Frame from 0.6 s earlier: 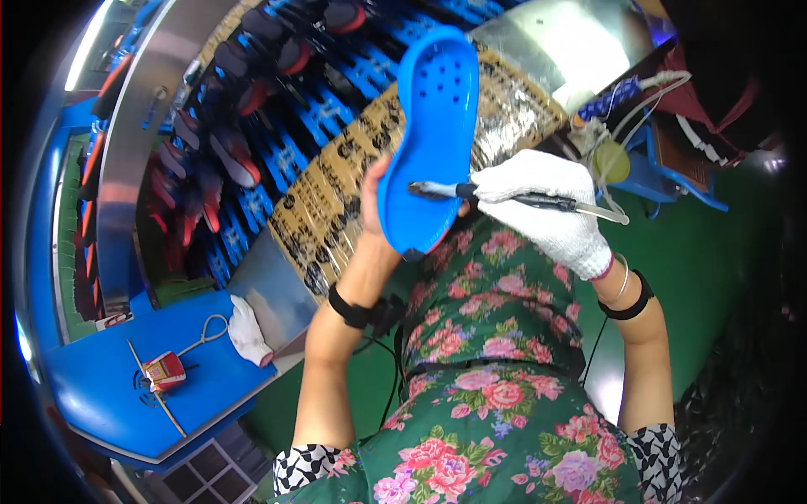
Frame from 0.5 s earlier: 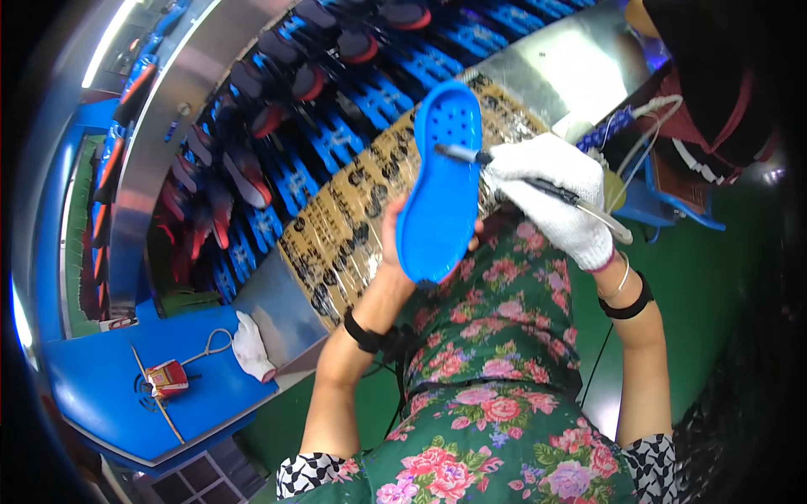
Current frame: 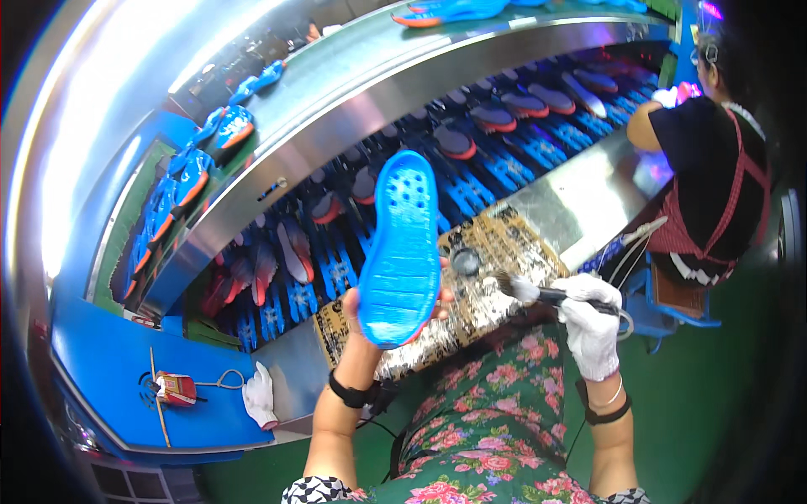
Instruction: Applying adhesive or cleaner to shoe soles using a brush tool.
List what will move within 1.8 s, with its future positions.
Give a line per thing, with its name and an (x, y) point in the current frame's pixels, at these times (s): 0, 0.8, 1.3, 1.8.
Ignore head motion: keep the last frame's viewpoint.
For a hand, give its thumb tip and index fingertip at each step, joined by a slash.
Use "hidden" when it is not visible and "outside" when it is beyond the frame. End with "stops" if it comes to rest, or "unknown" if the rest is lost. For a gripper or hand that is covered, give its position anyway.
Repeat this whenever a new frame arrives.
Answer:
blue shoe sole with orange edge: (402, 249) (298, 82) stops
black-handled glue brush with tube: (557, 297) (527, 285) (539, 280) (520, 281)
blue shoe sole with orange edge: (448, 13) (448, 13) (436, 24) (406, 45)
left hand: (339, 291)/(428, 247) (425, 45)/(401, 33) (482, 23)/(469, 12) (368, 54)/(364, 48)
right hand: (563, 307)/(565, 294) (531, 290)/(530, 279) (538, 279)/(537, 271) (522, 283)/(521, 276)

